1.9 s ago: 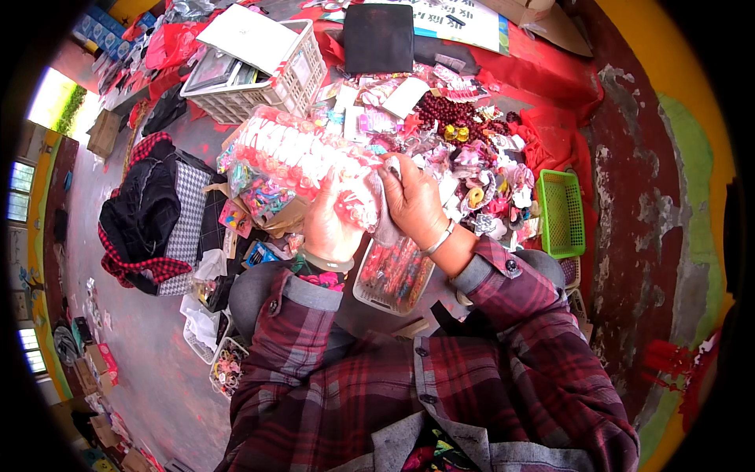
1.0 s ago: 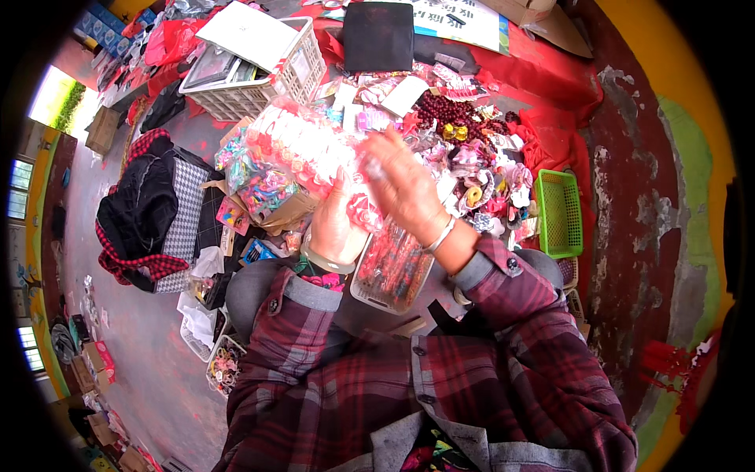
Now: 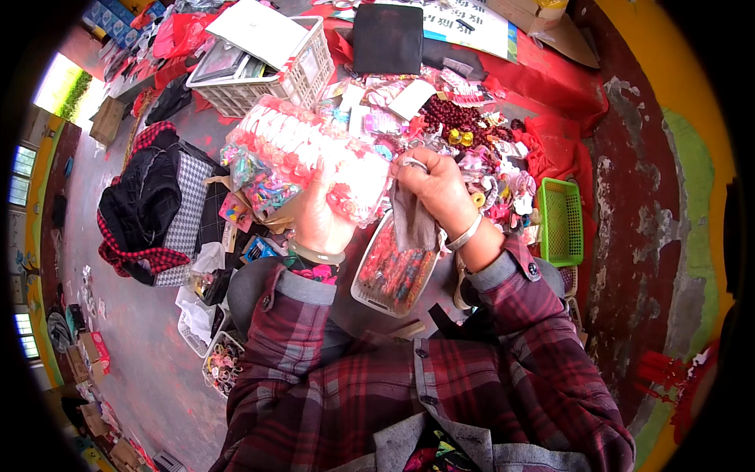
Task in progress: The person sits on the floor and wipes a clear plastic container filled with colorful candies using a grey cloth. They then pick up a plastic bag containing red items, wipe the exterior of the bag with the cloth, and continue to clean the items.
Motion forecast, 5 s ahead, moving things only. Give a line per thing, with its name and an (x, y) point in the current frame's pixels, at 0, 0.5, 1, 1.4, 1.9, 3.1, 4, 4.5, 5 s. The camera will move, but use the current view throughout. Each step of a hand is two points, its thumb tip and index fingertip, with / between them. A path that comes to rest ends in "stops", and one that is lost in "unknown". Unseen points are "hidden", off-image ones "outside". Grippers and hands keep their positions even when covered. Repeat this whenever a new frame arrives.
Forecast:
clear plastic bag of red and white items: (311, 153) (315, 157) (310, 160) (315, 155) (322, 142) (355, 146) (379, 158) (360, 147) (378, 155)
grey cloth: (412, 212) (415, 216) (352, 216) (373, 192) (395, 175) (399, 169) (435, 153) (385, 201) (407, 182)
left hand: (318, 160)/(345, 142) (349, 179)/(350, 155) (350, 179)/(356, 177) (349, 169)/(359, 161) (367, 177)/(379, 167) (392, 215)/(401, 189) (394, 227)/(405, 193) (388, 216)/(398, 179) (395, 221)/(408, 198)
right hand: (396, 170)/(393, 173) (398, 167)/(394, 172) (371, 220)/(352, 204) (382, 199)/(374, 179) (396, 180)/(394, 159) (403, 176)/(405, 159) (439, 134)/(442, 122) (394, 184)/(390, 163) (416, 169)/(413, 155)

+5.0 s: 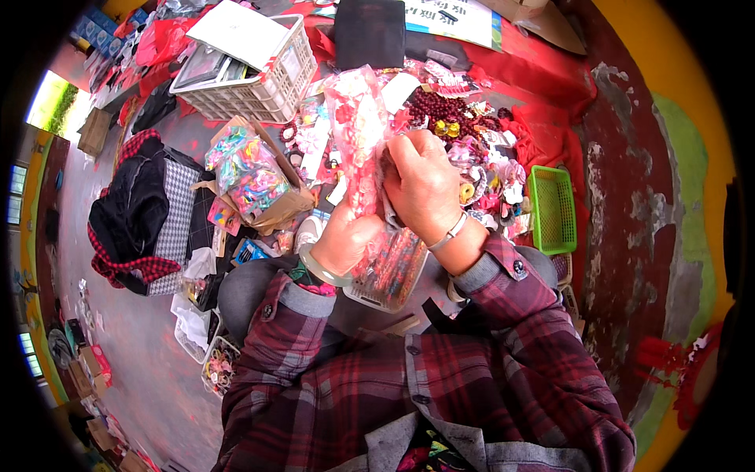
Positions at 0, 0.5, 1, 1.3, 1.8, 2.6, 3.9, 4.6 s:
clear plastic bag of red and white items: (359, 151) (352, 153) (325, 132) (343, 140) (354, 153) (370, 158) (352, 157) (346, 163)
grey cloth: (388, 177) (425, 136) (357, 215) (373, 217) (395, 170) (402, 167) (442, 96) (361, 135)
left hand: (380, 217)/(392, 193) (376, 208)/(383, 173) (353, 196)/(369, 170) (372, 200)/(383, 172) (379, 214)/(385, 178) (381, 232)/(392, 190) (367, 210)/(374, 169) (332, 174)/(371, 158)
right hand: (397, 163)/(393, 149) (442, 118)/(449, 102) (361, 190)/(360, 167) (378, 175)/(376, 159) (414, 131)/(418, 117) (417, 132)/(419, 120) (478, 92)/(471, 79) (374, 158)/(366, 138)

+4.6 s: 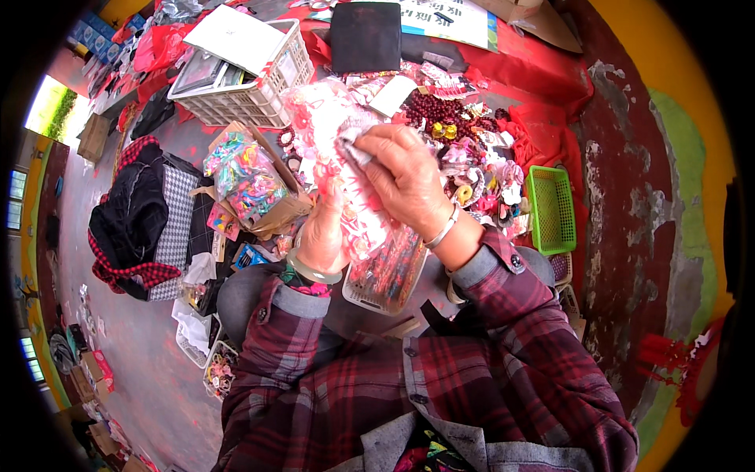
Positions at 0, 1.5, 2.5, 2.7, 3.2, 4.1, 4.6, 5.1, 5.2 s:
clear plastic bag of red and white items: (342, 168) (324, 161) (325, 164) (332, 168) (355, 196) (362, 209) (361, 210) (362, 215) (358, 219)
grey cloth: (356, 139) (391, 147) (332, 197) (332, 207) (370, 175) (406, 188) (410, 190) (404, 200) (401, 205)
left hand: (328, 179)/(367, 163) (295, 180)/(344, 148) (295, 187)/(331, 153) (289, 180)/(331, 156) (345, 206)/(360, 162) (353, 196)/(358, 163) (354, 195)/(360, 171) (362, 199)/(368, 176) (361, 196)/(367, 172)
right hand: (370, 163)/(361, 143) (421, 125)/(412, 103) (352, 215)/(338, 189) (350, 224)/(337, 206) (378, 177)/(375, 153) (391, 160)/(383, 138) (394, 157)/(392, 145) (389, 164)/(386, 154) (390, 166)/(386, 160)

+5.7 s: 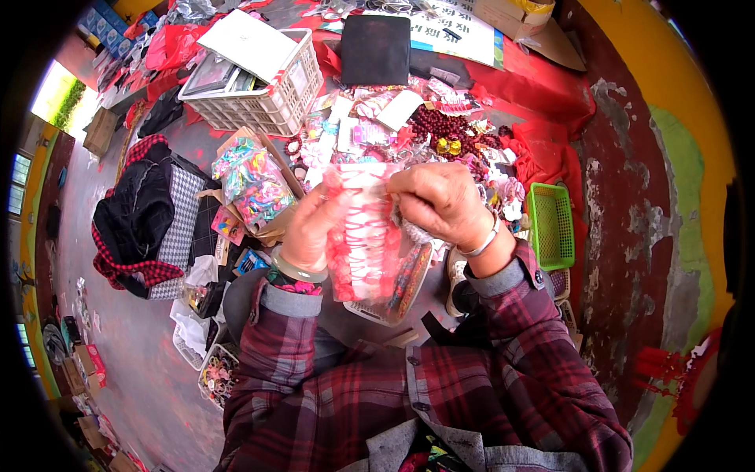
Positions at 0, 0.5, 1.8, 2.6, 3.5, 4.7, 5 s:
clear plastic bag of red and white items: (363, 229) (345, 207) (362, 206) (381, 219) (371, 218) (381, 217) (368, 222)
grey cloth: (413, 227) (438, 190) (437, 144) (430, 170) (438, 155) (448, 155) (365, 184)
left hand: (337, 194)/(356, 174) (334, 182)/(334, 165) (348, 185)/(353, 172) (365, 203)/(370, 182) (351, 197)/(356, 172) (371, 220)/(380, 182) (359, 203)/(362, 168)
right hand: (400, 197)/(394, 188) (442, 130)/(434, 136) (445, 127)/(441, 119) (432, 128)/(429, 125) (425, 145)/(430, 131) (464, 115)/(458, 106) (389, 178)/(374, 153)

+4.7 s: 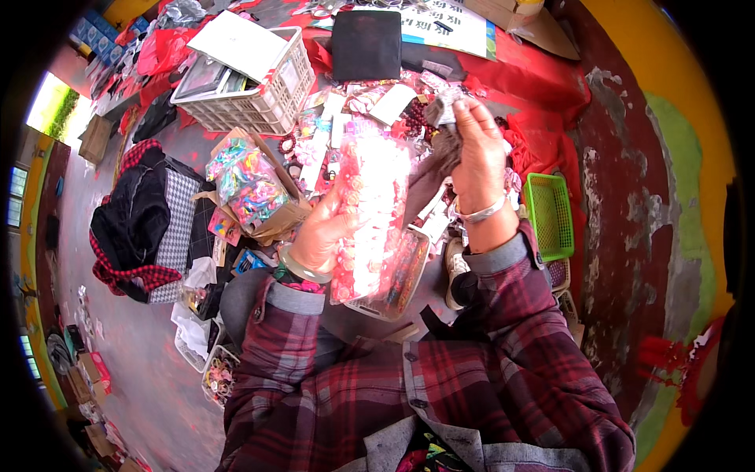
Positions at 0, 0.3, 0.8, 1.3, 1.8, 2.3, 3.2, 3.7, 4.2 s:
clear plastic bag of red and white items: (373, 212) (360, 218) (322, 192) (344, 199) (357, 205) (331, 191) (341, 192) (339, 201) (333, 191)
grey cloth: (439, 147) (355, 179) (331, 195) (333, 193) (364, 163) (382, 165) (379, 196) (394, 193) (346, 202)
left hand: (363, 216)/(371, 177) (350, 200)/(353, 164) (302, 197)/(316, 152) (321, 193)/(333, 162) (342, 212)/(345, 165) (305, 198)/(315, 155) (333, 205)/(331, 157) (347, 194)/(336, 163) (339, 202)/(337, 161)
right hand: (454, 106)/(447, 98) (379, 173)/(363, 148) (355, 226)/(332, 197) (350, 215)/(332, 175) (377, 168)/(376, 136) (387, 154)/(383, 143) (367, 184)/(368, 182) (375, 174)/(371, 162) (354, 205)/(339, 172)

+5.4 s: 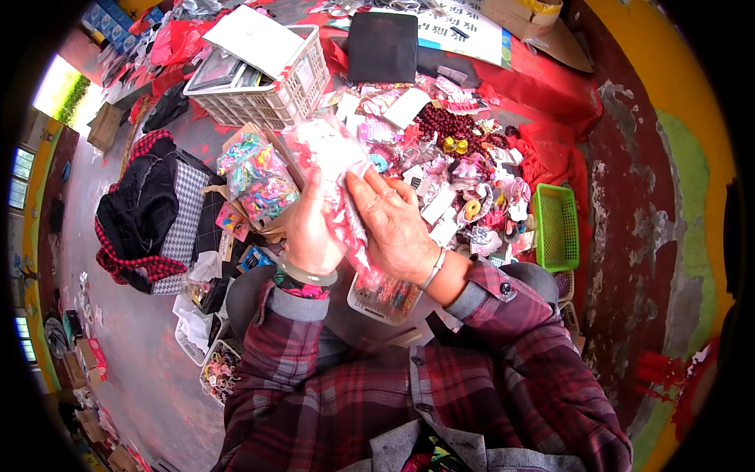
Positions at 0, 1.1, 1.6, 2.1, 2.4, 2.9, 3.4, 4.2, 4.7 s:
clear plastic bag of red and white items: (337, 191) (347, 197) (355, 201) (332, 186) (357, 202) (367, 216) (364, 207) (328, 185) (351, 195)
grey cloth: (354, 203) (357, 200) (365, 190) (351, 206) (367, 184) (368, 173) (370, 178) (362, 233) (370, 204)
left hand: (314, 172)/(345, 155) (328, 184)/(351, 162) (336, 185)/(359, 156) (303, 176)/(329, 151) (335, 184)/(357, 157) (353, 193)/(372, 169) (355, 197)/(373, 172) (277, 164)/(313, 145) (323, 174)/(354, 160)
right hand: (367, 221)/(353, 178) (371, 212)/(356, 168) (379, 204)/(362, 158) (368, 223)/(346, 176) (381, 198)/(361, 150) (379, 193)/(362, 143) (383, 198)/(370, 147) (371, 223)/(355, 198) (374, 200)/(370, 184)

